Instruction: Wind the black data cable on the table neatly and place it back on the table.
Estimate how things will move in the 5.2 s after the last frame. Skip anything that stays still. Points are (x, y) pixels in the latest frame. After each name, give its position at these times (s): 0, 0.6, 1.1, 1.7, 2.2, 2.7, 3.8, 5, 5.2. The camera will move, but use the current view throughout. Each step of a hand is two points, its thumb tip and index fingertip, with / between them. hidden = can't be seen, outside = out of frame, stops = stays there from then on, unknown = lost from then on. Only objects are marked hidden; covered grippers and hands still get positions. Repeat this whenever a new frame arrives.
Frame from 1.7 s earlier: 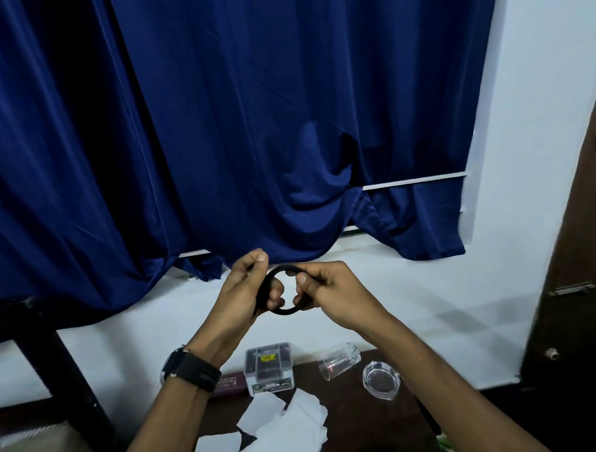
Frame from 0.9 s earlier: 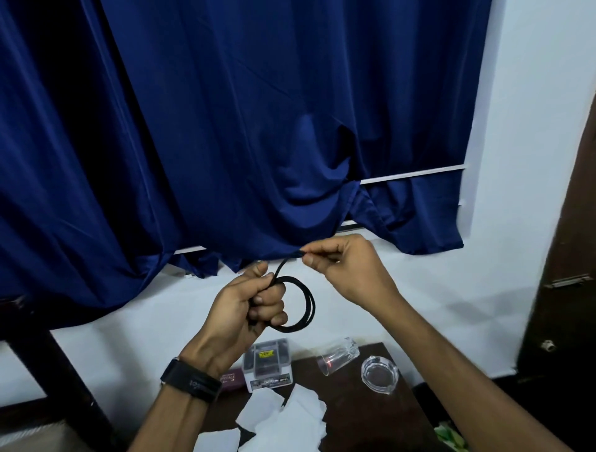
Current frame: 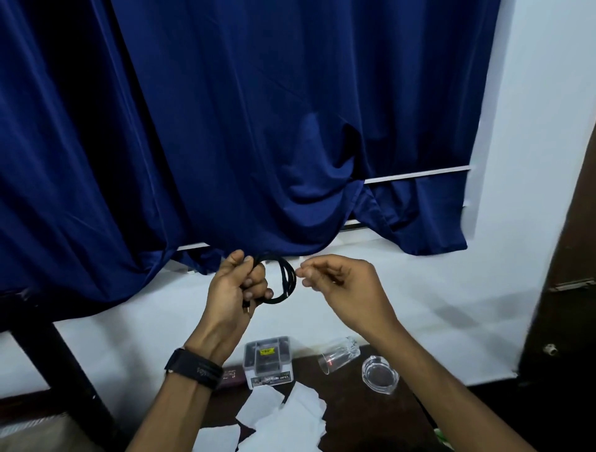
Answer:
black data cable: (272, 280) (270, 288) (297, 291) (304, 288) (300, 287) (302, 295) (306, 315) (302, 357) (301, 355)
left hand: (252, 260)/(243, 263) (254, 266)/(243, 268) (278, 292)/(264, 271) (309, 303)/(280, 274) (289, 289)/(241, 267) (295, 324)/(270, 262) (297, 307)/(276, 279) (284, 396)/(278, 388) (284, 398)/(279, 390)
right hand: (305, 269)/(302, 269) (297, 296)/(304, 294) (313, 283)/(299, 278) (318, 288)/(313, 279) (310, 278)/(302, 274) (308, 282)/(300, 276) (310, 303)/(307, 296) (308, 352)/(305, 350) (302, 349)/(302, 345)

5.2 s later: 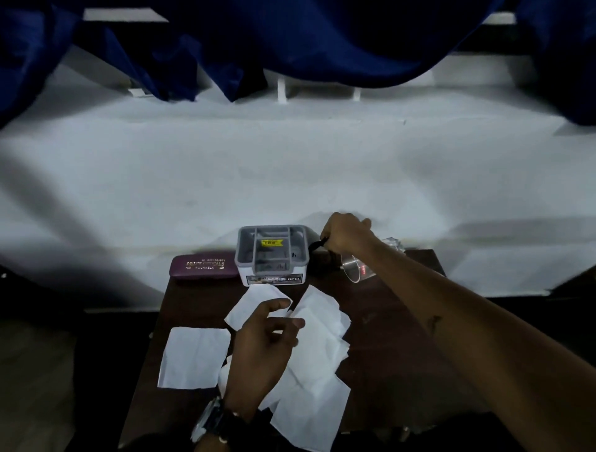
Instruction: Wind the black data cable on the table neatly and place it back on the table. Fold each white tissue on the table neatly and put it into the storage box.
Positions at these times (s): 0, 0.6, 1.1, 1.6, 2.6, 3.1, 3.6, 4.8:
white tissue: (317, 347) (317, 347) (317, 347) (317, 347) (317, 347) (303, 316) (304, 320) (309, 319)
left hand: (299, 318)/(291, 305) (302, 313)/(294, 300) (297, 311)/(288, 297) (272, 317)/(268, 304) (277, 316)/(269, 304) (265, 290)/(267, 298) (300, 325)/(294, 298) (301, 341)/(292, 312)
right hand: (322, 244)/(323, 239) (331, 252)/(334, 252) (329, 249)/(326, 246) (336, 343)/(341, 329) (327, 355)/(332, 344) (328, 327)/(322, 321) (324, 320)/(322, 318) (327, 325)/(321, 309)

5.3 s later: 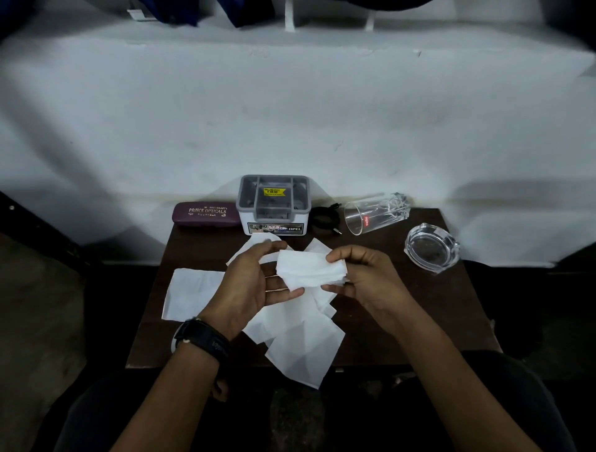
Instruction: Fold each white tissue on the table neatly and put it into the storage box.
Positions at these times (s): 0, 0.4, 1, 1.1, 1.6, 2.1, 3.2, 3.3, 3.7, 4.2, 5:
white tissue: (311, 269) (303, 266) (311, 181) (311, 179) (302, 192) stops
white tissue: hidden hidden (273, 302) (273, 302) (273, 302) (273, 302) (298, 274) (298, 274) (296, 257) (299, 261) (291, 270)
left hand: (278, 241)/(291, 248) (294, 259)/(282, 242) (265, 233)/(248, 226) (263, 233)/(247, 226) (258, 230)/(246, 225) (255, 264)/(248, 247) (278, 265)/(277, 244) (277, 262)/(276, 241) (278, 232)/(288, 241) (285, 262)/(283, 236) (299, 256)/(296, 225)
right hand: (334, 272)/(326, 265) (329, 243)/(324, 244) (334, 172)/(334, 162) (334, 170)/(326, 160) (307, 180)/(311, 172) (331, 253)/(335, 249) (301, 269)/(299, 261) (304, 268)/(300, 261) (315, 247)/(304, 238) (313, 254)/(310, 245) (304, 260)/(298, 247)

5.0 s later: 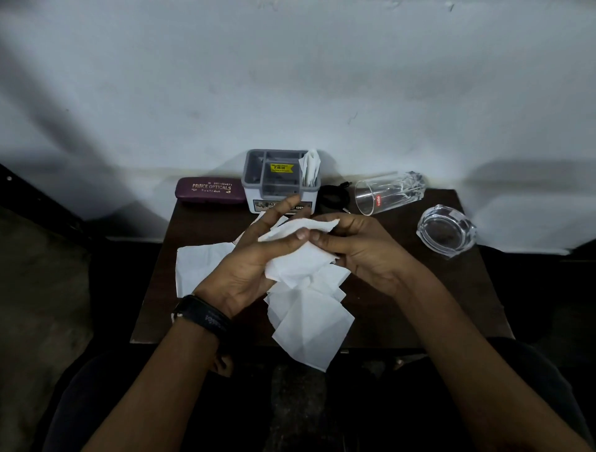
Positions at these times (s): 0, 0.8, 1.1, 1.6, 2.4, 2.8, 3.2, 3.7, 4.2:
white tissue: (299, 250) (274, 262) (268, 264) (263, 248) (291, 226) (287, 216) (291, 226) (289, 234) (297, 232)
left hand: (307, 235)/(304, 203) (242, 248)/(260, 212) (238, 236)/(242, 205) (232, 246)/(243, 210) (266, 240)/(274, 213) (266, 233)/(280, 219) (280, 244)/(298, 215) (277, 225)/(286, 215) (287, 222)/(293, 211)
right hand: (312, 240)/(306, 226) (316, 245)/(327, 224) (279, 291)/(279, 261) (293, 256)/(289, 256) (317, 220)/(298, 217) (322, 213)/(298, 207) (319, 223)/(310, 221) (314, 220)/(305, 222) (327, 219)/(323, 213)

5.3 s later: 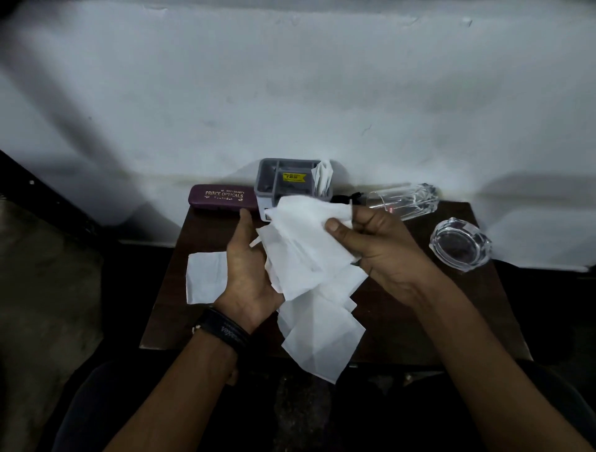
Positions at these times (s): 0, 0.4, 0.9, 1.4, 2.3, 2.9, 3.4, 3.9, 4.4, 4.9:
white tissue: (304, 244) (303, 257) (317, 263) (326, 255) (317, 249) (312, 143) (293, 145) (293, 158) (298, 158) (298, 158)
left hand: (258, 204)/(305, 213) (310, 241)/(314, 233) (320, 257)/(323, 238) (302, 254)/(305, 223) (317, 249)/(307, 229) (287, 228)/(271, 220) (290, 236)/(273, 225) (291, 238)/(273, 226) (290, 245)/(278, 232) (299, 244)/(284, 233)
right hand: (330, 226)/(321, 217) (315, 238)/(313, 226) (326, 254)/(320, 243) (348, 253)/(342, 240) (330, 247)/(334, 217) (326, 136)/(326, 114) (304, 137)/(287, 123) (300, 163)/(295, 143) (347, 247)/(361, 240) (339, 256)/(345, 250)

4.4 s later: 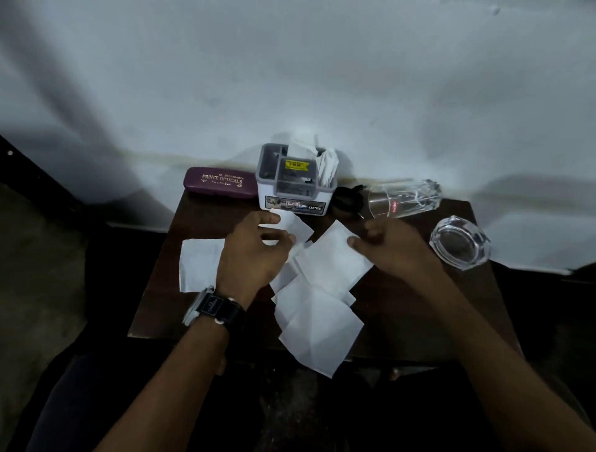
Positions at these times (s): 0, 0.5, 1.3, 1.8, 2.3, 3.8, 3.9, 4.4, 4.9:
white tissue: (333, 258) (330, 259) (337, 231) (343, 210) (326, 226) (310, 229) (276, 208) (202, 206) (178, 228)
white tissue: (290, 226) (290, 226) (290, 226) hidden hidden hidden hidden (260, 233) (206, 187)
left hand: (291, 235)/(279, 221) (300, 234)/(285, 223) (296, 225)/(283, 221) (297, 184)/(318, 190) (309, 227)/(310, 208) (309, 224)/(299, 207) (279, 206)/(268, 189) (208, 206)/(199, 194) (183, 227)/(183, 217)
right hand: (349, 241)/(362, 234) (339, 249)/(346, 244) (343, 225)/(342, 211) (353, 211)/(357, 195) (351, 212)/(349, 201) (330, 222)/(336, 197) (336, 217)/(343, 200) (255, 263)/(257, 242) (224, 198)/(221, 195)

